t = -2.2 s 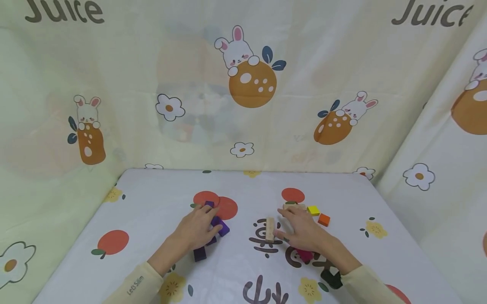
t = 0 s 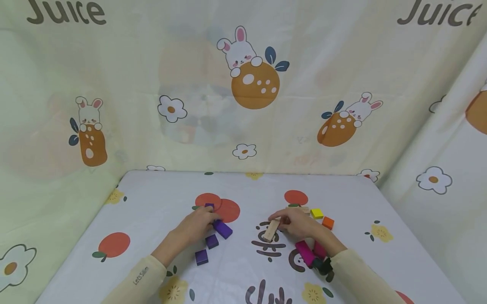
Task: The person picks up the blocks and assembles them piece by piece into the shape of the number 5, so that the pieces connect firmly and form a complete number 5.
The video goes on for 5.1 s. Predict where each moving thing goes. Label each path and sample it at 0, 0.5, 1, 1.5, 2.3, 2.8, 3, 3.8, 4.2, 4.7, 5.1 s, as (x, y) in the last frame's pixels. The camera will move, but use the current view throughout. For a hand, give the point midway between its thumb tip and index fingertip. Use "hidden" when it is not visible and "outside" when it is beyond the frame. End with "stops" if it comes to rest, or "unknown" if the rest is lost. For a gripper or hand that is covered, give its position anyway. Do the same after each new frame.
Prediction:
purple rectangular block: (223, 229) (225, 226) (231, 221) (234, 223) (238, 223) (238, 223) (239, 223) (246, 222) stops
long plain wooden block: (272, 231) (275, 226) (274, 224) (274, 223) (274, 224) (273, 223) (271, 222) (264, 217) stops
left hand: (226, 221) (227, 221) (233, 222) (237, 230) (242, 219) (245, 218) (246, 218) (251, 216) (253, 216) (253, 216) (251, 213)

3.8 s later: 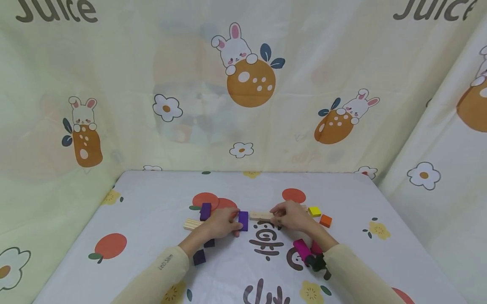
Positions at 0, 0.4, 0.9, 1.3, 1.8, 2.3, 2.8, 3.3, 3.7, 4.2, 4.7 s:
left hand: (249, 215) (250, 215) (251, 215) (249, 212) (238, 207) (224, 203) (217, 206) (217, 210) (217, 209) (219, 207) (223, 209)
right hand: (277, 215) (277, 215) (277, 215) (281, 212) (293, 205) (303, 204) (308, 207) stops

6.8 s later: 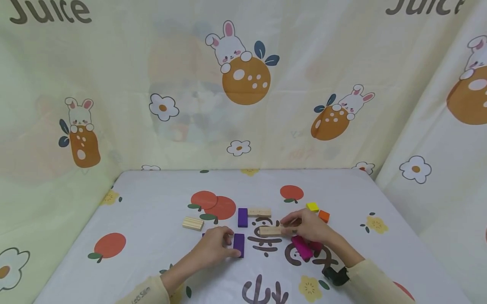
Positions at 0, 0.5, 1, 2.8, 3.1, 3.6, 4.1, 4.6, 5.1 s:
purple rectangular block: (239, 245) (240, 240) (242, 238) stops
long plain wooden block: (273, 231) (271, 233) (267, 238) (262, 239) stops
left hand: (246, 242) (246, 246) (248, 244) (250, 242) (248, 239) (246, 222) (257, 229) (260, 236) (260, 238)
right hand: (287, 225) (284, 229) (280, 233) (276, 233) (276, 233) (286, 224) (300, 220) (309, 219) (313, 219)

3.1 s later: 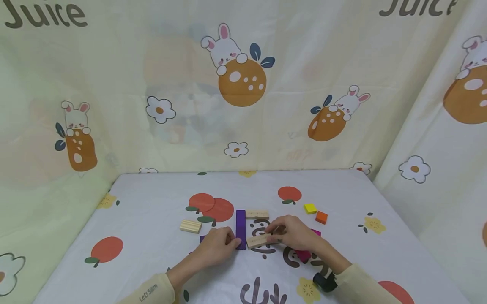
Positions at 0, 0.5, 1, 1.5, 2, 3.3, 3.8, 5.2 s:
orange cube: (321, 217) (321, 217) hidden hidden hidden (322, 216) (322, 217) (294, 213)
left hand: (246, 241) (244, 224) (255, 231) (258, 238) stops
right hand: (274, 234) (284, 225) (298, 221) (307, 220) (311, 220) (327, 215) (329, 216) (300, 212)

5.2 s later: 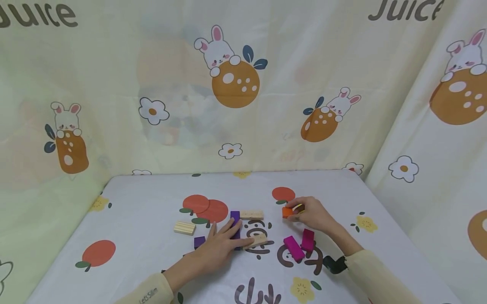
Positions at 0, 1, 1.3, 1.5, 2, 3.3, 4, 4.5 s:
orange cube: (288, 213) (272, 215) (270, 216) stops
right hand: (293, 212) (279, 215) (277, 215) (277, 214) (277, 213) (275, 213) (280, 210) (298, 206)

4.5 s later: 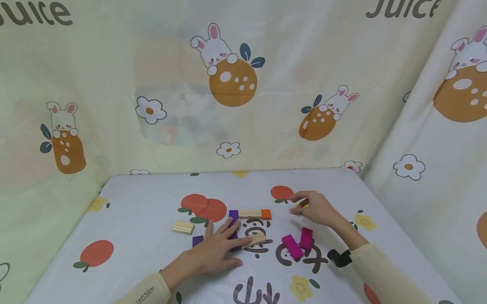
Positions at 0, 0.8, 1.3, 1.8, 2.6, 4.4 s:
yellow cube: (303, 206) (303, 206) (302, 207) (294, 210) (279, 222) (271, 237)
right hand: (296, 205) (310, 206) (310, 207) (303, 208) (287, 221) (278, 237)

